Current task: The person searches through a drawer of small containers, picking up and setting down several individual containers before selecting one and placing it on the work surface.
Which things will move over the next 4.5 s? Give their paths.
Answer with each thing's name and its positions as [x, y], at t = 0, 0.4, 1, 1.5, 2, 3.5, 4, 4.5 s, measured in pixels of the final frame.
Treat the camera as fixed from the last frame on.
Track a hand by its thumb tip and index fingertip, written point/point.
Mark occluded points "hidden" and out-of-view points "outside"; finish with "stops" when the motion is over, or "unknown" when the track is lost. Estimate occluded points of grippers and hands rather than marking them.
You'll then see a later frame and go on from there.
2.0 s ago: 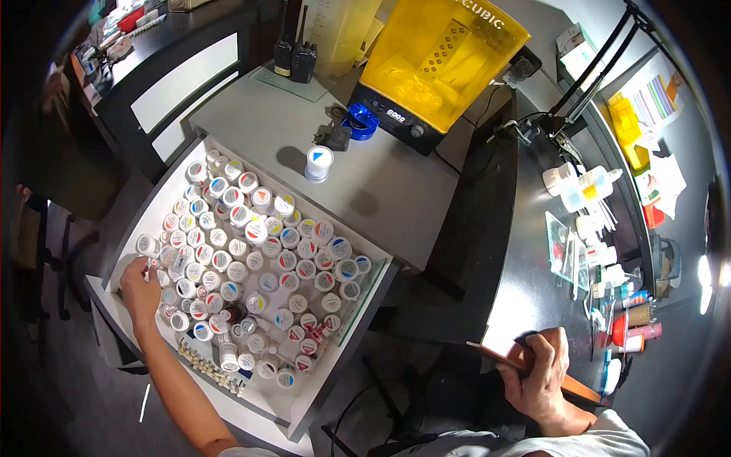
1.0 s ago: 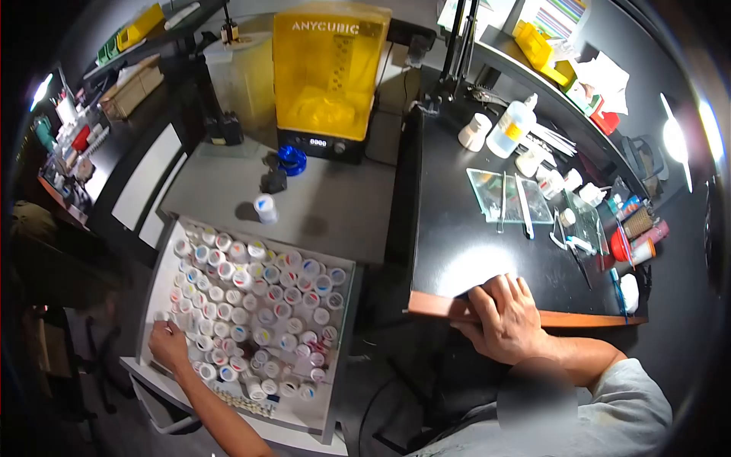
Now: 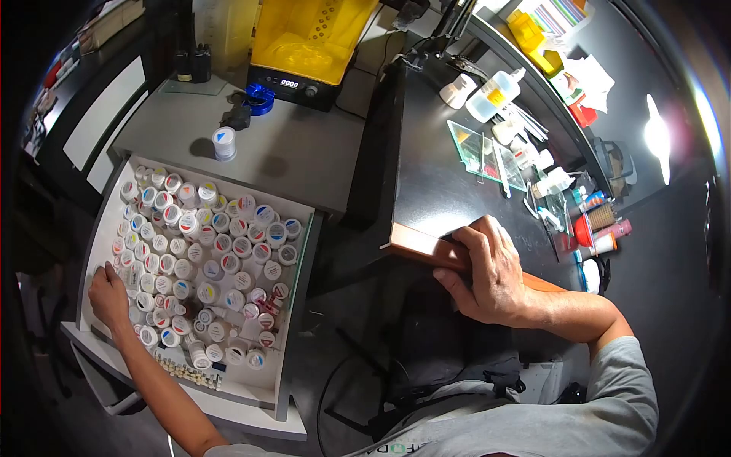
left hand: [107, 265]/[108, 276] [106, 269]/[106, 275] [112, 275]/[110, 276] stops

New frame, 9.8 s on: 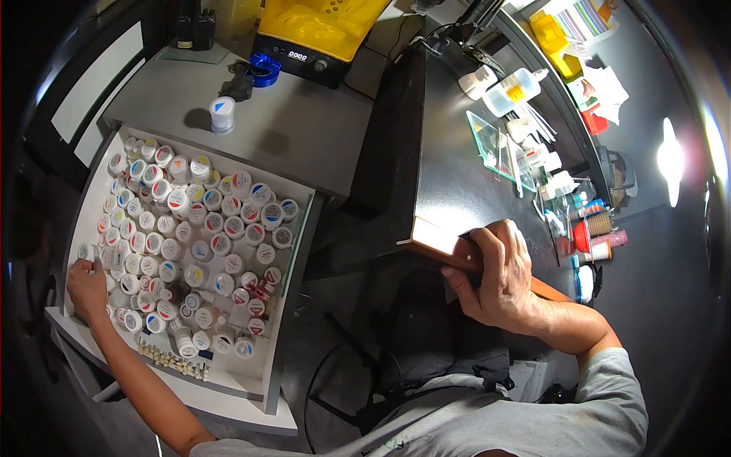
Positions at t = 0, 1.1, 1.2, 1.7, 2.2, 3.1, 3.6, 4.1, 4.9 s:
left hand: [93, 260]/[90, 269] [81, 262]/[84, 268] [82, 262]/[83, 268] [76, 266]/[78, 269] [56, 279]/[55, 278] [47, 302]/[44, 295] [53, 283]/[53, 282] [62, 262]/[58, 271] [122, 278]/[114, 262]

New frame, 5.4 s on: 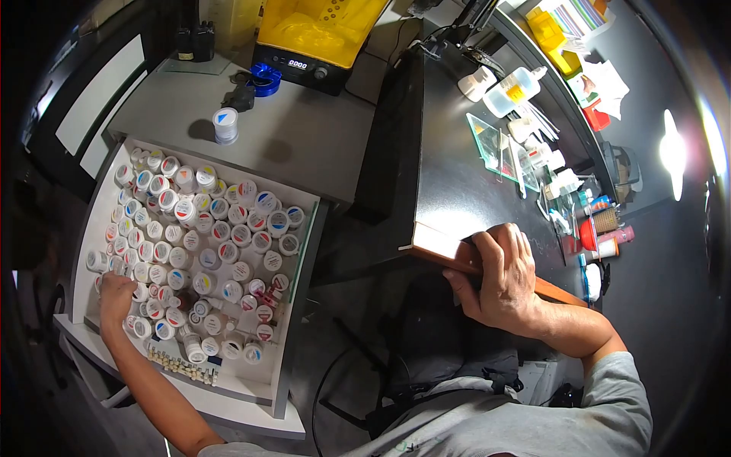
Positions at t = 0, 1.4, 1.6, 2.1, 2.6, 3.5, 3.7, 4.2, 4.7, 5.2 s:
left hand: [132, 286]/[130, 288] [97, 307]/[98, 307] [99, 310]/[100, 311] [103, 311]/[99, 312] [104, 309]/[106, 315] [82, 287]/[83, 295] [81, 272]/[82, 285] [250, 373]/[254, 390] [371, 366]/[354, 359] [381, 366]/[364, 366]
right hand: [451, 274]/[471, 240] [451, 272]/[471, 239] [452, 271]/[471, 238] [449, 273]/[472, 237] [451, 272]/[472, 238] [453, 272]/[473, 232] [458, 272]/[469, 236] [482, 267]/[487, 241] [463, 354]/[462, 342] [464, 348]/[462, 327]

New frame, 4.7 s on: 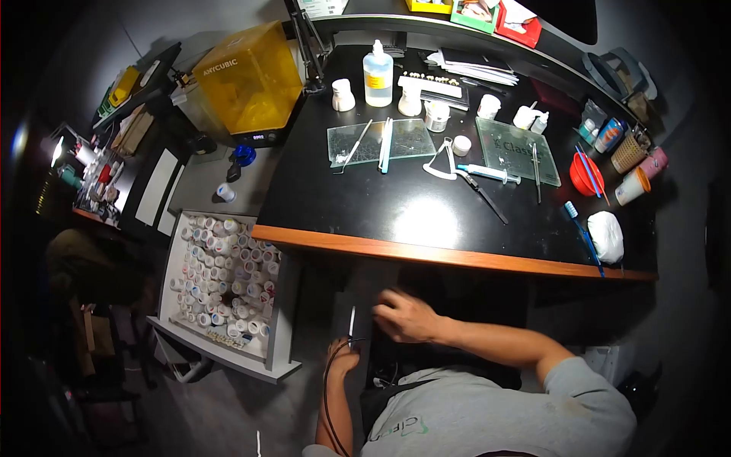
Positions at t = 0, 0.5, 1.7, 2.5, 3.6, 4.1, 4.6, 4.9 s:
white jar with dark label mark: [234, 330] [234, 330] [234, 330] [233, 328] [241, 317] [245, 339] [235, 337] [244, 344]
left hand: [360, 346]/[350, 341] [372, 348]/[368, 350] [237, 338]/[228, 321] [235, 330]/[228, 323] [241, 326]/[236, 314] [251, 346]/[240, 334] [240, 346]/[228, 336] [247, 348]/[234, 337]
right hand: [382, 327]/[378, 315] [436, 330]/[435, 309] [454, 332]/[453, 323] [451, 331]/[451, 323] [457, 338]/[458, 329] [461, 335]/[460, 328] stops

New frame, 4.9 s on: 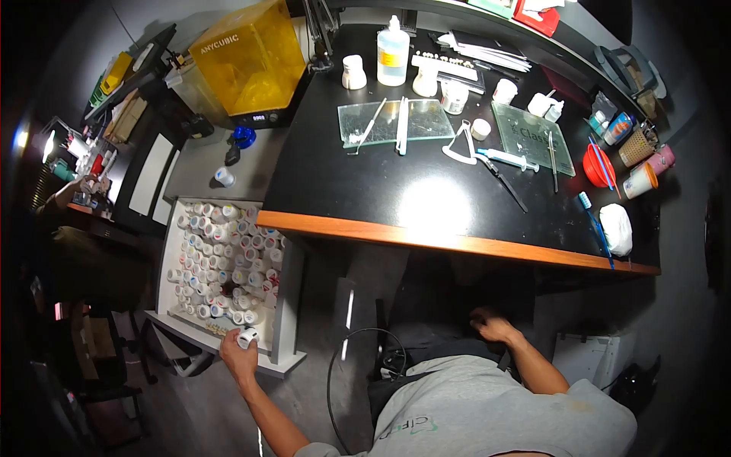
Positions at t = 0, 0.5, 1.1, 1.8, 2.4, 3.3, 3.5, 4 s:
left hand: [251, 342]/[237, 331] [264, 345]/[251, 336] [268, 342]/[255, 336] stops
right hand: [474, 323]/[473, 316] [475, 323]/[473, 315] [501, 291]/[517, 275] [507, 284]/[526, 262] stops

